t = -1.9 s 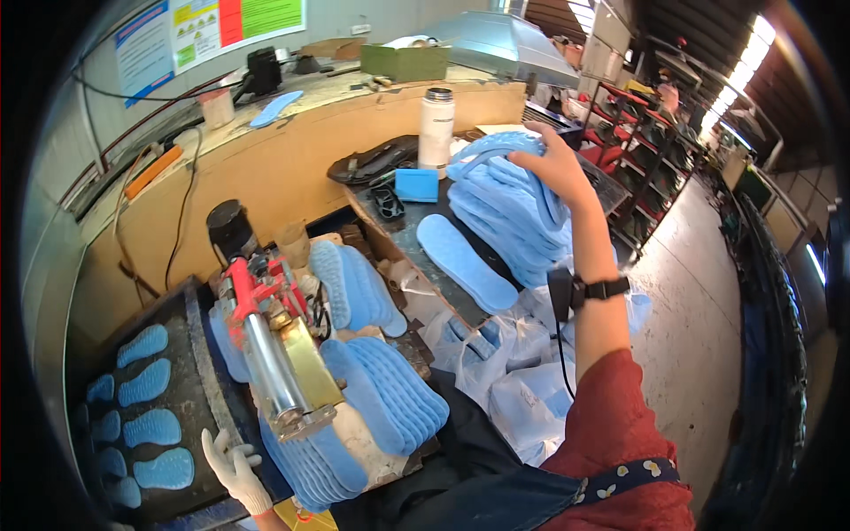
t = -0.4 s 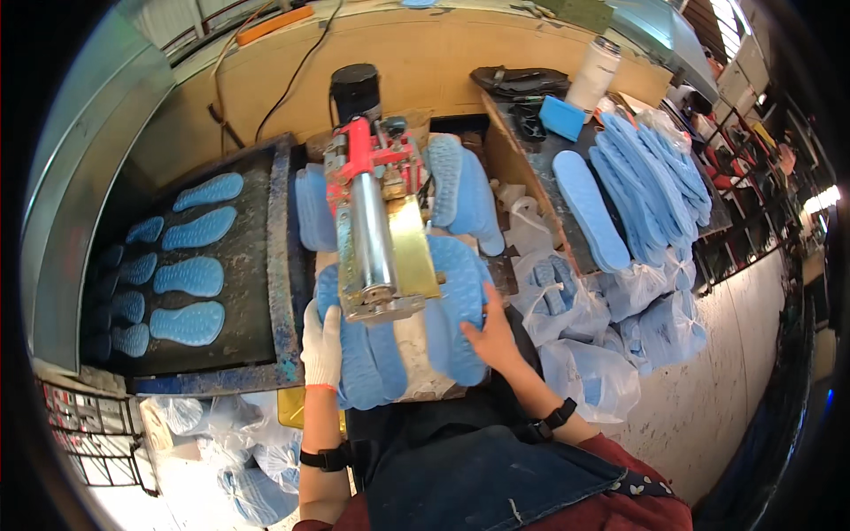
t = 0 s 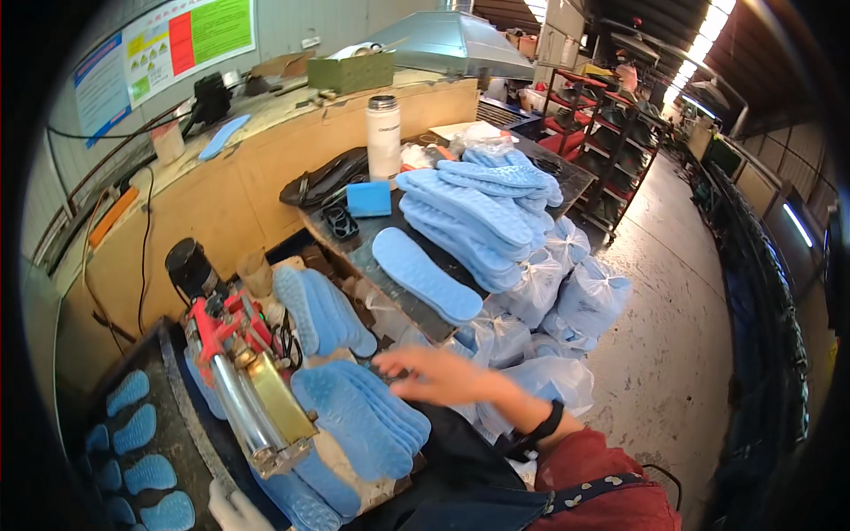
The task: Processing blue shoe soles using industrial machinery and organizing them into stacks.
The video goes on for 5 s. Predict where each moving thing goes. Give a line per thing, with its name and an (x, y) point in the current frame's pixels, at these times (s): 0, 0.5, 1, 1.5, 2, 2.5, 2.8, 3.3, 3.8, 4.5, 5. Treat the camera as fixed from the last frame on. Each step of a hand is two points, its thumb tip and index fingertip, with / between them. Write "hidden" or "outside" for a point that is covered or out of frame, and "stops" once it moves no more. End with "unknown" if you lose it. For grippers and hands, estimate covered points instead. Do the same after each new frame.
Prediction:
blue shoe sole: (489, 173) (467, 173) (528, 86) (213, 526) (226, 508) (263, 516) (281, 486) (312, 485) (330, 482) (316, 481) (316, 481)
blue shoe sole: (489, 185) (462, 185) (549, 82) (245, 513) (258, 493) (400, 399) (365, 410) (362, 420) (362, 406) (360, 418) (360, 418)
left hand: (234, 494)/(216, 482) (221, 505)/(207, 497) (210, 513)/(199, 503) outside/(199, 491) outside/(212, 516) (239, 515)/(234, 498) (257, 479)/(246, 460) (290, 476)/(277, 455) (308, 469)/(273, 456) (283, 520)/(278, 514) outside
right hand: (396, 386)/(382, 356) (477, 199)/(475, 166) (539, 100)/(536, 73) outside (289, 502)/(284, 493) (411, 369)/(401, 355) (371, 392)/(363, 375) (366, 406)/(358, 388) (356, 437)/(345, 412) (417, 458)/(392, 451) outside

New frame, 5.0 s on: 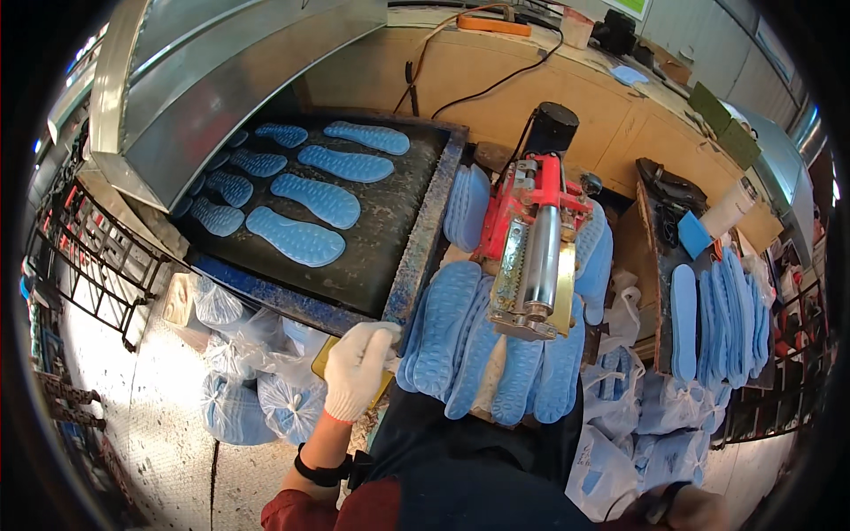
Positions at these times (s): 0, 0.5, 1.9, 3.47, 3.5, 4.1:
left hand: (382, 335)/(393, 333) (394, 316)/(402, 307) (392, 279)/(400, 288) (387, 286)/(395, 288) (389, 285)/(397, 287) (403, 289)/(410, 290)

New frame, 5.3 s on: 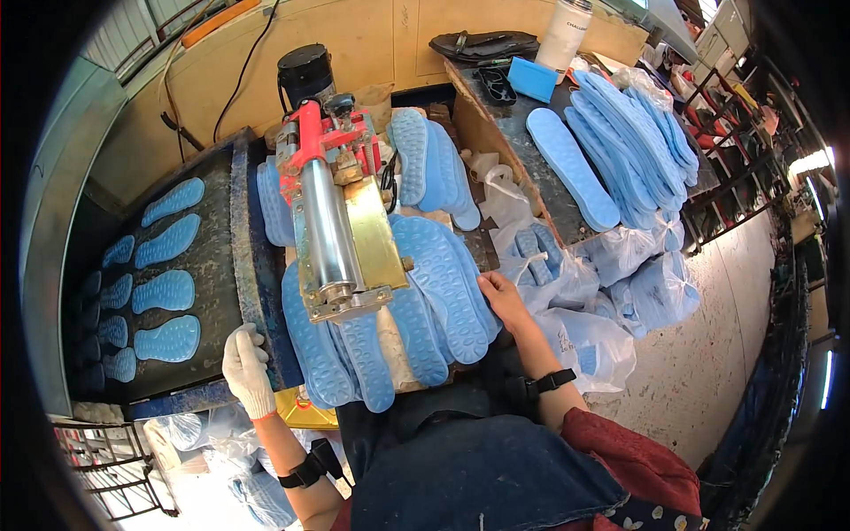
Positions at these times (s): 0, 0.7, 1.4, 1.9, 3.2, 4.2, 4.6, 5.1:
stack of blue shoe soles: (473, 281) (473, 281) (467, 273) (469, 274) (473, 255) (750, 183) (729, 169) (689, 158)
left hand: (241, 333)/(251, 326) (238, 333)/(249, 328) (237, 333)/(248, 327) (238, 333)/(249, 326) (236, 337)/(247, 330) (239, 328)/(251, 324) (230, 334)/(231, 328) (222, 342)/(213, 335)
right hand: (477, 278)/(473, 281) (467, 286)/(470, 268) (468, 287)/(478, 255) (466, 287)/(469, 277) (487, 280)/(493, 264) (750, 214)/(756, 203) (739, 172)/(741, 167) (700, 163)/(698, 164)

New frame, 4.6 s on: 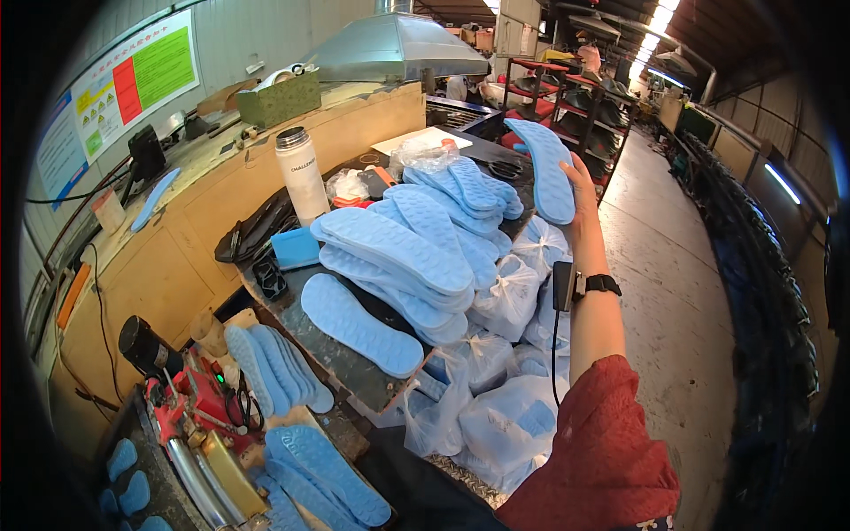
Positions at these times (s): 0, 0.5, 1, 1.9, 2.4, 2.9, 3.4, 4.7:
stack of blue shoe soles: (547, 170) (513, 182) hidden hidden hidden hidden hidden hidden
blue shoe sole: outside outside outside outside outside (276, 526) (277, 524) outside
right hand: (560, 163)/(563, 151) (525, 177)/(528, 177) (573, 202)/(567, 198) outside/(302, 497) (312, 517)/(312, 511) (308, 526)/(303, 518) (311, 519)/(305, 518) outside/(320, 513)

